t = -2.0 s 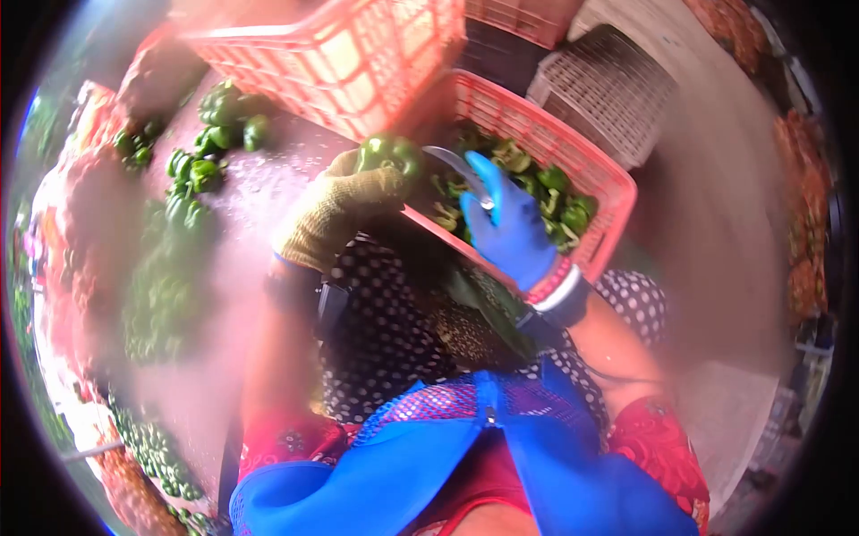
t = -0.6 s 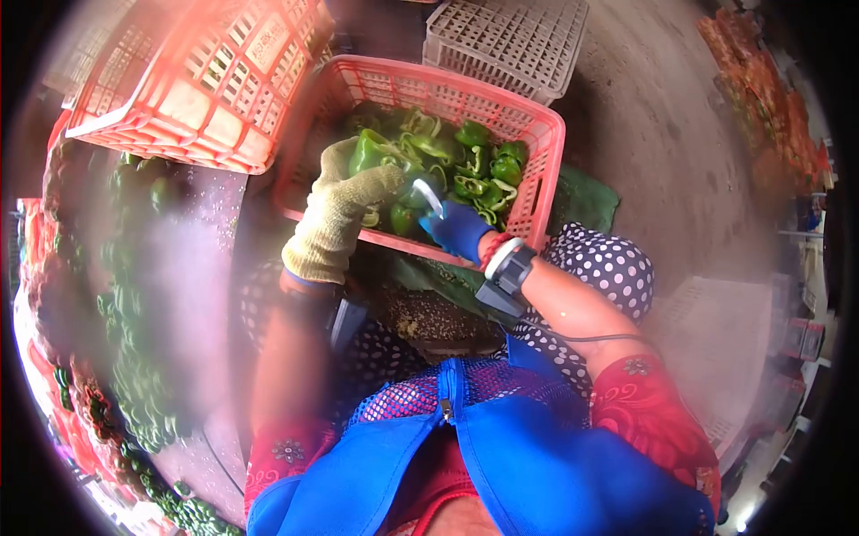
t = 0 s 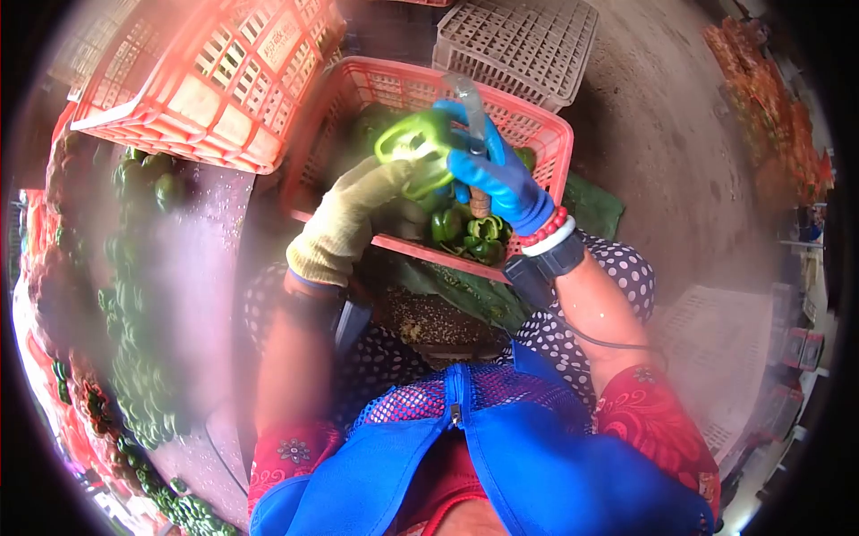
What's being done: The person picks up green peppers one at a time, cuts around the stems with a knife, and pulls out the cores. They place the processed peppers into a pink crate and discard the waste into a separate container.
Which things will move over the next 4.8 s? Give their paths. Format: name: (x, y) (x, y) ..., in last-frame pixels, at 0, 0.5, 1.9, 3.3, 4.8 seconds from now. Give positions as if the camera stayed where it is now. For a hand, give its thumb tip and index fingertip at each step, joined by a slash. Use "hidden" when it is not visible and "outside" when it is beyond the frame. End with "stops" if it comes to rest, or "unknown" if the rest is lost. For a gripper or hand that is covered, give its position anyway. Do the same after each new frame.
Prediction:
curved knife with wooden handle: (475, 141) (444, 153) (461, 155) (357, 225) (445, 124)
green bell pepper: hidden hidden hidden (210, 233) (371, 131)
left hand: (404, 164)/(422, 164) (415, 179)/(396, 180) (280, 133)/(290, 130) (225, 260)/(209, 219) (333, 105)/(369, 111)
right hand: (457, 152)/(440, 106) (411, 171)/(426, 144) (433, 167)/(410, 144) (326, 227)/(319, 194) (395, 139)/(406, 112)

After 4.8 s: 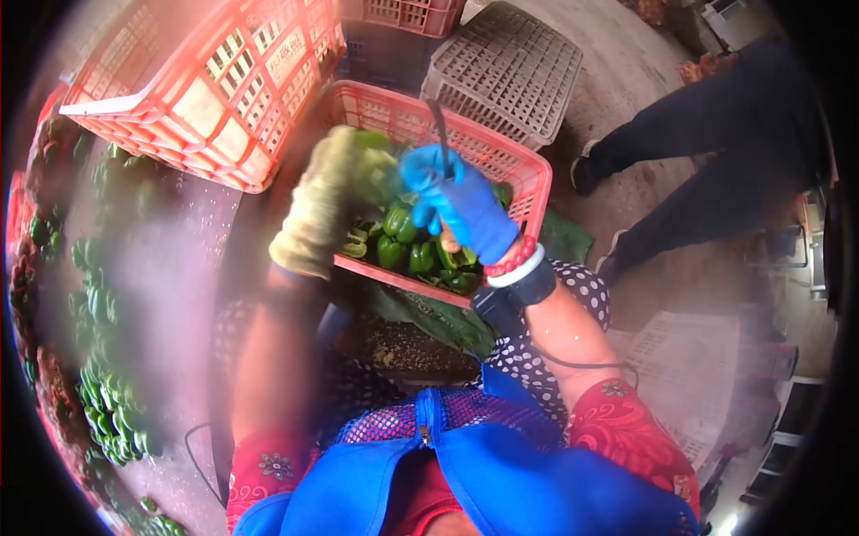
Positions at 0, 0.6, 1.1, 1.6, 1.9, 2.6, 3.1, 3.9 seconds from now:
curved knife with wooden handle: (444, 163) (401, 201) hidden hidden hidden (162, 23) (314, 155) (448, 270)
green bell pepper: (373, 163) (394, 183) (386, 205) (374, 198) (366, 193) (343, 180) (445, 243) hidden
left hand: (340, 133)/(371, 143) (390, 200)/(388, 158) (384, 198)/(387, 150) (424, 164)/(422, 154) (501, 251)/(503, 215) (374, 198)/(355, 171) (447, 266)/(428, 228) (241, 466)/(225, 464)
right hand: (398, 174)/(405, 147) (385, 219)/(397, 182) (388, 222)/(392, 187) (472, 159)/(489, 149) (483, 211)/(472, 213) (156, 92)/(166, 56) (437, 273)/(444, 221) (432, 241)/(424, 248)

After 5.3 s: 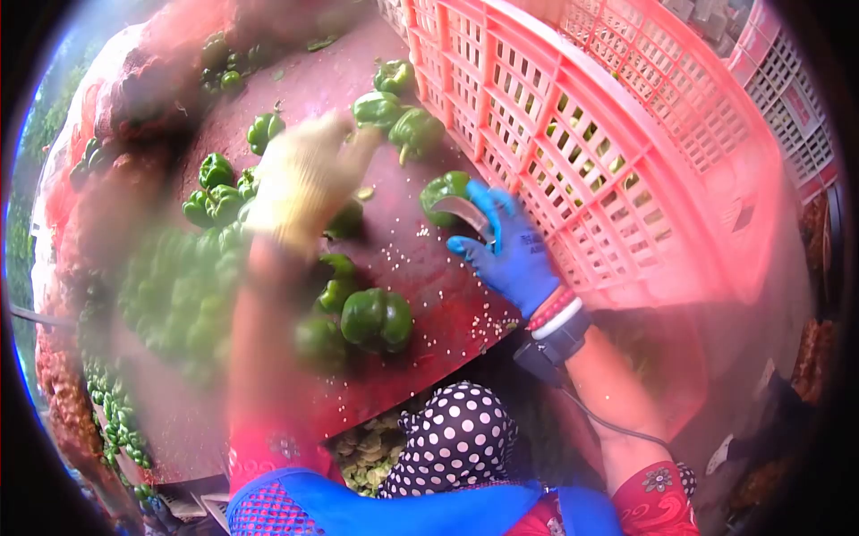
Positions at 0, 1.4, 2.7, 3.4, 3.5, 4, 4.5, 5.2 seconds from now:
curved knife with wooden handle: (472, 217) hidden (685, 453) (670, 411) (667, 410) (644, 412) (644, 407) hidden
green bell pepper: (447, 198) (491, 286) (678, 404) (664, 404) (667, 405) (645, 413) (646, 422) (657, 420)
green bell pepper: (378, 111) (409, 263) (475, 286) stops
left hand: (367, 148)/(350, 135) (373, 239)/(362, 201) (684, 421)/(682, 411) (679, 417)/(671, 404) (680, 420)/(673, 405) (654, 438)/(647, 414) (661, 436)/(661, 417) (669, 443)/(668, 417)
right hand: (459, 242)/(483, 181) (482, 321)/(515, 274) (702, 429)/(691, 416) (654, 435)/(664, 422) (653, 435)/(666, 418) (627, 438)/(655, 411) (625, 434)/(653, 409) (615, 421)/(613, 412)

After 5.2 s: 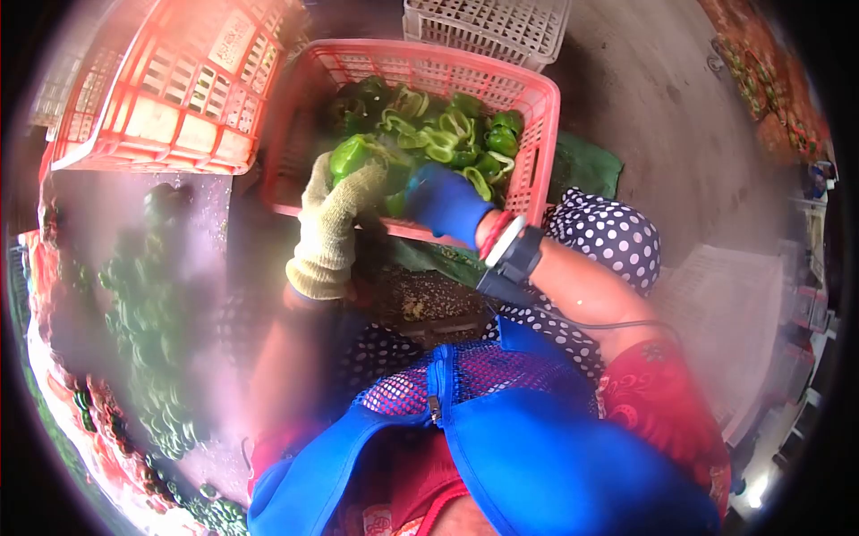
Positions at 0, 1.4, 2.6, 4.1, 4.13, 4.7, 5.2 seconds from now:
curved knife with wooden handle: hidden (404, 178) (426, 177) (415, 138) (416, 138) (406, 160) (470, 125)
green bell pepper: (368, 165) (386, 201) (395, 182) (394, 150) (395, 150) (399, 176) (458, 195)
left hand: (377, 173)/(372, 150) (376, 206)/(388, 200) (371, 209)/(390, 204) (364, 181)/(355, 150) (365, 186)/(359, 150) (352, 187)/(352, 164) (190, 252)/(208, 215)
right hand: (409, 197)/(408, 190) (378, 240)/(368, 165) (393, 213)/(383, 168) (384, 164)/(382, 170) (386, 162)/(384, 170) (381, 165)/(377, 178) (460, 145)/(473, 123)

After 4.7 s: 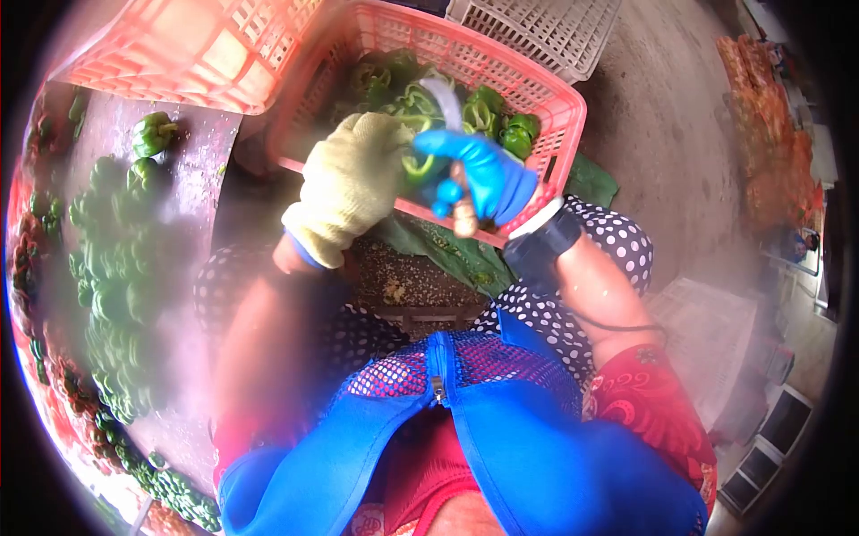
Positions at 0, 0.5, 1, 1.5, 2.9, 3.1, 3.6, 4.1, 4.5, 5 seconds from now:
curved knife with wooden handle: (454, 134) (502, 118) (516, 105) (416, 118) (477, 111) (499, 113) (485, 92) (466, 104) (460, 124) (448, 132)
green bell pepper: (419, 153) (473, 184) (473, 184) hidden hidden hidden hidden hidden hidden hidden
green bell pepper: hidden (109, 288) (148, 238) (202, 153) (432, 140) (430, 136) (343, 103) (411, 150) (417, 157) (414, 167)
left hand: (390, 148)/(395, 124) (204, 176)/(236, 137) (155, 244)/(147, 252) (197, 191)/(211, 157) (442, 162)/(410, 115) (426, 150)/(417, 106) (311, 87)/(347, 65) (424, 130)/(410, 115) (430, 127)/(407, 135) (392, 119)/(413, 129)
right hand: (429, 132)/(417, 146) (490, 135)/(504, 117) (487, 93)/(473, 92) (398, 162)/(389, 117) (435, 156)/(427, 106) (460, 132)/(432, 106) (467, 90)/(448, 95) (427, 151)/(421, 113) (423, 145)/(413, 114) (426, 154)/(408, 158)

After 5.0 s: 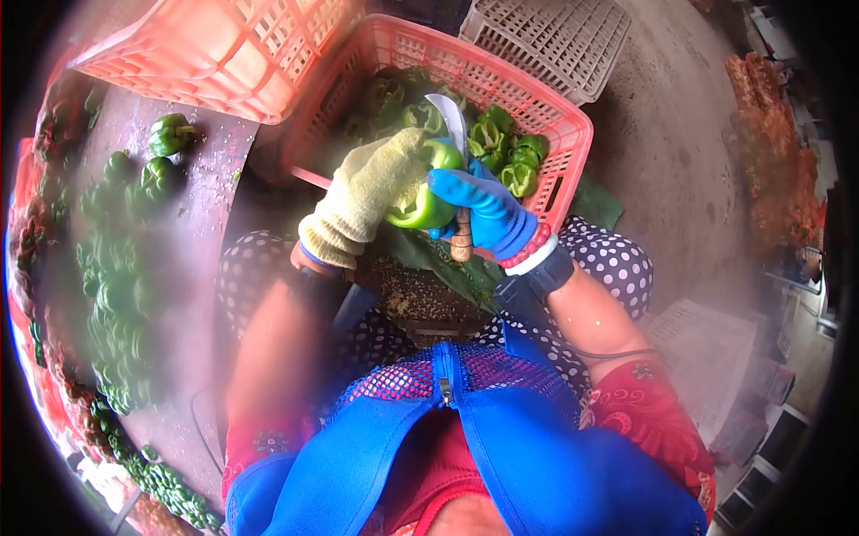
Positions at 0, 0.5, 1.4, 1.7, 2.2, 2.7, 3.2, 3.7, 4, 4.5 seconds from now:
curved knife with wooden handle: (459, 154) (467, 145) (481, 131) (515, 110) (460, 139) (424, 121) (466, 148) (423, 140) (425, 142) (460, 124)
green bell pepper: (425, 188) (444, 196) (465, 157) hidden hidden hidden hidden hidden hidden hidden
green bell pepper: (170, 135) (170, 135) (170, 135) (170, 135) (168, 125) (384, 170) (418, 154) (396, 128) (408, 139) (414, 148)
left hand: (406, 139)/(426, 149) (460, 192)/(457, 172) (229, 181)/(273, 162) (174, 289)/(162, 286) (175, 132)/(162, 112) (362, 194)/(395, 132) (406, 157)/(437, 138) (403, 149)/(395, 119) (425, 166)/(385, 127) (417, 171)/(396, 124)
right hand: (438, 175)/(420, 178) (457, 187)/(420, 155) (457, 154)/(465, 128) (497, 103)/(475, 106) (445, 131)/(423, 135) (393, 190)/(377, 114) (427, 201)/(442, 98) (426, 171)/(451, 94) (394, 177)/(422, 99) (425, 171)/(434, 87)

